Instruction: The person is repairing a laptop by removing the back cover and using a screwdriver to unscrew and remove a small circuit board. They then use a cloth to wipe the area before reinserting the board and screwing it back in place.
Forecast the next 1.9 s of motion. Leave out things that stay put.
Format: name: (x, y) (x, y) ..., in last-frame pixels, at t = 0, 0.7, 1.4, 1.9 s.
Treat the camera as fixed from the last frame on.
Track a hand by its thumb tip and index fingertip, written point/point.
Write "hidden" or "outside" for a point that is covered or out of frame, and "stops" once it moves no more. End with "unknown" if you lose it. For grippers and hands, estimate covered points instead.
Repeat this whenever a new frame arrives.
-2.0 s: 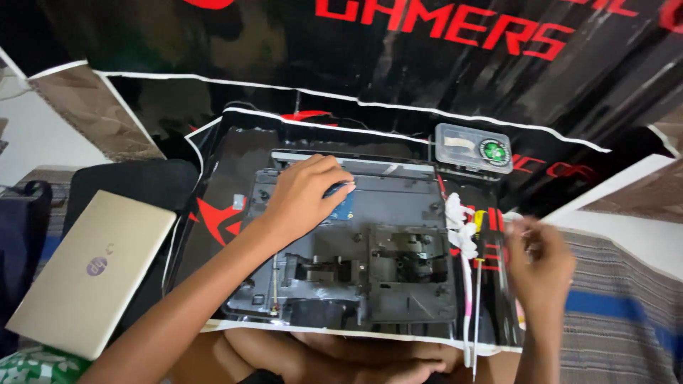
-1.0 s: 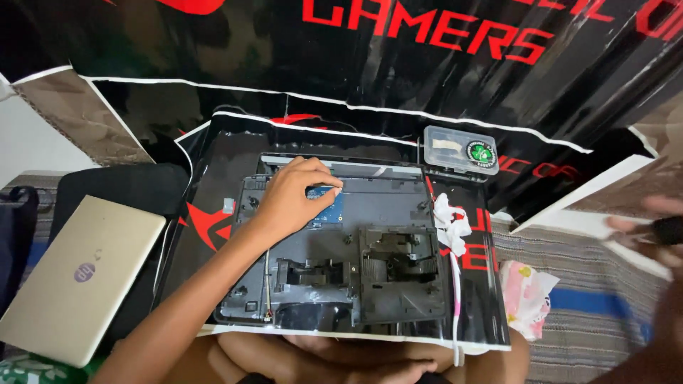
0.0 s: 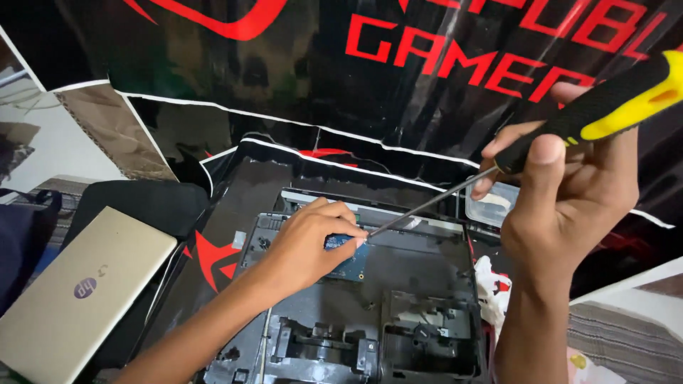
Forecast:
yellow and black screwdriver: (510, 162) (486, 172) (447, 151) (479, 141)
right hand: (549, 132)/(561, 95) (523, 154)/(534, 84) (482, 127)/(461, 66) (423, 116)/(471, 110)

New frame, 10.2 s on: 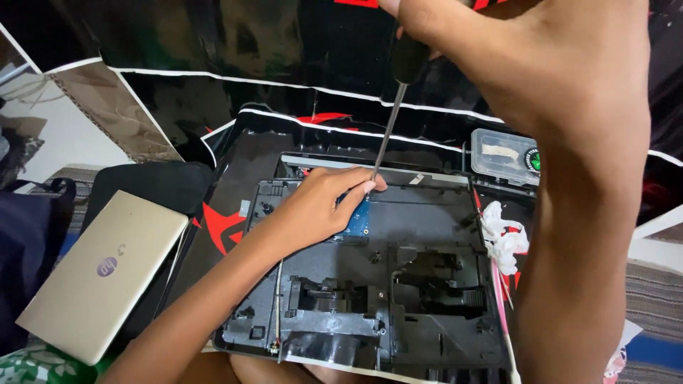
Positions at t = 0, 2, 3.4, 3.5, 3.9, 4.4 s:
yellow and black screwdriver: (404, 75) hidden outside stops
left hand: (369, 186)/(383, 189) (212, 332)/(194, 299) (463, 255)/(461, 255) (458, 254)/(460, 256) (455, 255)/(458, 263) (471, 239)/(471, 244)

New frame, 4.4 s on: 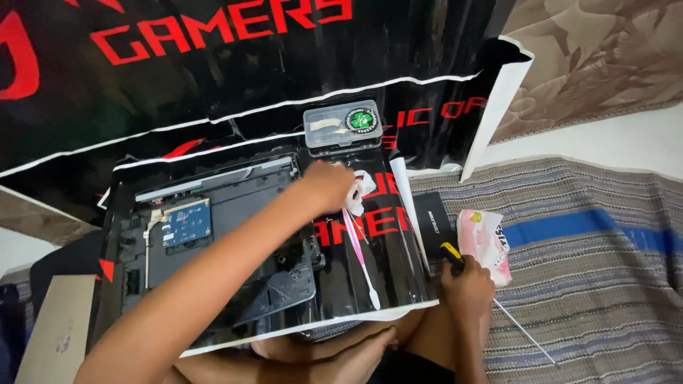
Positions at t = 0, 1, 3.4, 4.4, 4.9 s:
yellow and black screwdriver: (481, 286) (480, 285) (404, 141) (104, 148) (113, 156)
left hand: (330, 194)/(334, 197) (313, 148)/(315, 146) (152, 253)/(161, 249) (148, 257)/(144, 245) (143, 253)/(150, 248)
right hand: (447, 262)/(463, 259) (445, 260)/(458, 263) (379, 103)/(376, 110) (65, 110)/(115, 78) (87, 131)/(114, 108)

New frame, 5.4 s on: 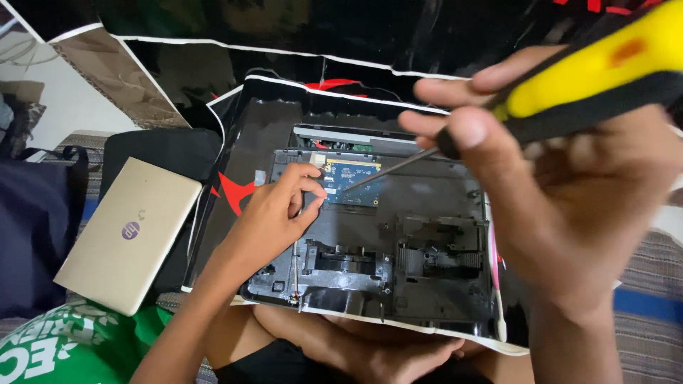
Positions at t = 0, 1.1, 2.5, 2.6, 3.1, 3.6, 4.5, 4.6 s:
yellow and black screwdriver: (450, 144) (350, 135) (302, 103) (304, 95) (301, 93) (325, 87) (298, 117) (306, 118)
left hand: (316, 207)/(317, 178) (314, 207)/(317, 173) (321, 196)/(324, 188) (323, 194)/(326, 187) stops
right hand: (439, 124)/(460, 109) (316, 138)/(333, 111) (266, 38)/(314, 55) (266, 37)/(325, 68) (275, 52)/(324, 78) (327, 116)/(344, 123) (273, 91)/(306, 50) (264, 62)/(300, 2)

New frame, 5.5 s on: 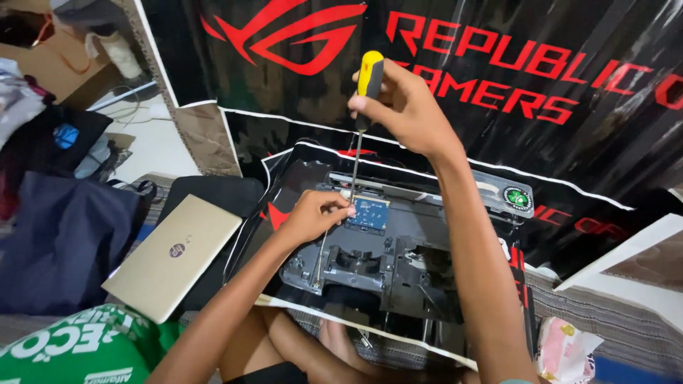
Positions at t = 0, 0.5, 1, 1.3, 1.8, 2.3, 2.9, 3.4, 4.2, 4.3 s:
yellow and black screwdriver: (362, 125) (360, 132) (360, 145) (358, 141) (361, 144) (351, 149) (363, 143) (359, 142) (360, 140) (355, 137)
left hand: (354, 212)/(352, 215) (356, 211)/(354, 211) (355, 213)/(359, 210) (354, 211)/(354, 215) (356, 212)/(358, 209) (355, 211)/(359, 215) (354, 208)/(364, 210) (350, 209)/(362, 211) (354, 203)/(363, 201) (352, 202)/(362, 204)
right hand: (354, 99)/(358, 84) (339, 115)/(369, 106) (343, 132)/(366, 133) (345, 126)/(355, 115) (348, 124)/(375, 116) (350, 113)/(344, 88) (368, 94)/(348, 81) (341, 83)/(384, 92) (347, 88)/(373, 88) (349, 96)/(361, 85)

